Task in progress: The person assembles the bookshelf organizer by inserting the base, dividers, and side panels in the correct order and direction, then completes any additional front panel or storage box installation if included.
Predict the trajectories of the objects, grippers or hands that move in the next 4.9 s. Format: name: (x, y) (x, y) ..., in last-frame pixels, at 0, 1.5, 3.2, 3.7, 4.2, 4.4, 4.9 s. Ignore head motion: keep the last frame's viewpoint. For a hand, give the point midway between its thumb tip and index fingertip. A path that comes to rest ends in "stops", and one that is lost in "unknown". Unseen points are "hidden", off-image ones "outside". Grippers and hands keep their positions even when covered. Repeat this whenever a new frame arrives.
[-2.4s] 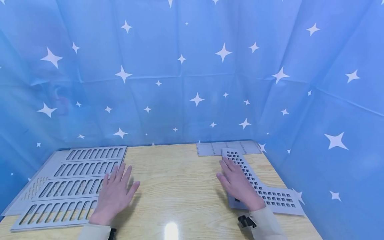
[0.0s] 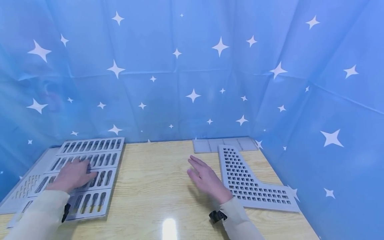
gray slotted base panel: (77, 173) (153, 180) (151, 181) (152, 188) (155, 194) stops
gray L-shaped perforated divider: (244, 181) (244, 181) (243, 178) (229, 158) (208, 143) (205, 143) (205, 142)
left hand: (96, 168) (167, 178) (139, 180) (140, 189) (142, 195) stops
right hand: (193, 165) (205, 162) (258, 179) (242, 159) (223, 145) (220, 145) (218, 144)

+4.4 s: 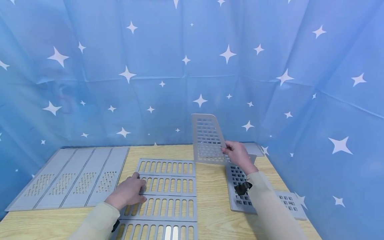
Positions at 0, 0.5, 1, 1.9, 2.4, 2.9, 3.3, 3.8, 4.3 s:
gray slotted base panel: (162, 196) (162, 196) (163, 195) (170, 190) (174, 190) (182, 190) (181, 190) (181, 190) (177, 186)
gray L-shaped perforated divider: (212, 147) (211, 146) (208, 143) (203, 138) (189, 135) (178, 132) (175, 134) (170, 141) (163, 135)
left hand: (149, 197) (149, 197) (150, 191) (149, 161) (153, 161) (160, 162) (159, 164) (164, 182) (157, 179)
right hand: (226, 149) (224, 148) (222, 146) (216, 141) (203, 139) (191, 137) (188, 138) (183, 143) (223, 145)

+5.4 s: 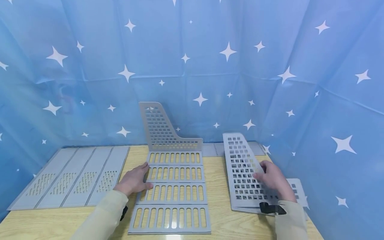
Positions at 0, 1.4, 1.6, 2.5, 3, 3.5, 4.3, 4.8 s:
gray L-shaped perforated divider: (247, 180) (214, 149) (214, 149) (192, 148) (192, 148) (182, 147) (165, 148) (164, 149)
right hand: (260, 173) (229, 150) (229, 150) (206, 148) (231, 157) (229, 157) (212, 157) (210, 159)

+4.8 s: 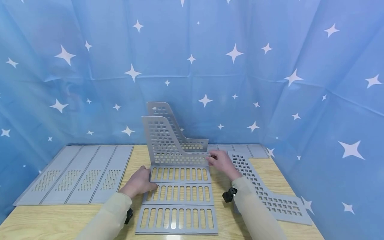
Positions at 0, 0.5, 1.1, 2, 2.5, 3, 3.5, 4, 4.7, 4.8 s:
gray L-shaped perforated divider: (258, 189) (258, 189) (250, 186) (230, 167) (225, 167) (216, 167) (200, 166) (201, 167) (179, 165) (180, 164)
left hand: (159, 180) (155, 186) (154, 186) (154, 187) (155, 186) (155, 186) (155, 187) (155, 197) stops
right hand: (214, 160) (254, 177) (265, 182) (246, 164) (240, 167) (231, 168) (219, 169) (245, 179) (227, 180) (229, 180)

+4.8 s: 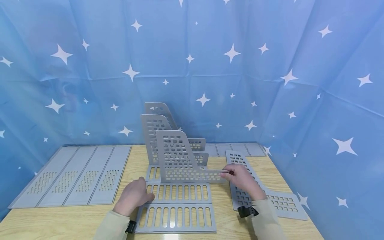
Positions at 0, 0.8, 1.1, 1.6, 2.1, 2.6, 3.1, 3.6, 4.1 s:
gray L-shaped perforated divider: (180, 163) (176, 164) (169, 163) (166, 163) stops
gray L-shaped perforated divider: (245, 194) (245, 194) (245, 194) (245, 194) (245, 194) (253, 187) (246, 173) (238, 178) (238, 183)
left hand: (153, 196) (153, 198) (154, 196) (154, 197) (153, 198) (152, 199) (152, 197) (152, 197) (150, 212)
right hand: (228, 178) (226, 179) (218, 178) (217, 178) unknown

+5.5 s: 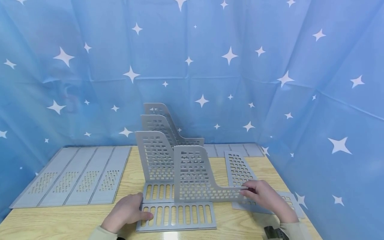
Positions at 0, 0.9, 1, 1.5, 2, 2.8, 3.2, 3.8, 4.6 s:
gray slotted base panel: (172, 187) (177, 210) stops
gray L-shaped perforated divider: (196, 181) (159, 183) stops
gray L-shaped perforated divider: (242, 177) (242, 177) (242, 177) (247, 185) (245, 190) (243, 199) (244, 206) (249, 215) (218, 214)
left hand: (154, 209) (154, 210) (154, 210) (152, 212) (152, 212) (154, 209) (153, 210) (145, 231) (145, 231)
right hand: (246, 194) (216, 195) (218, 194) (253, 183) (254, 185) (254, 198) (254, 207) (256, 212) (234, 217)

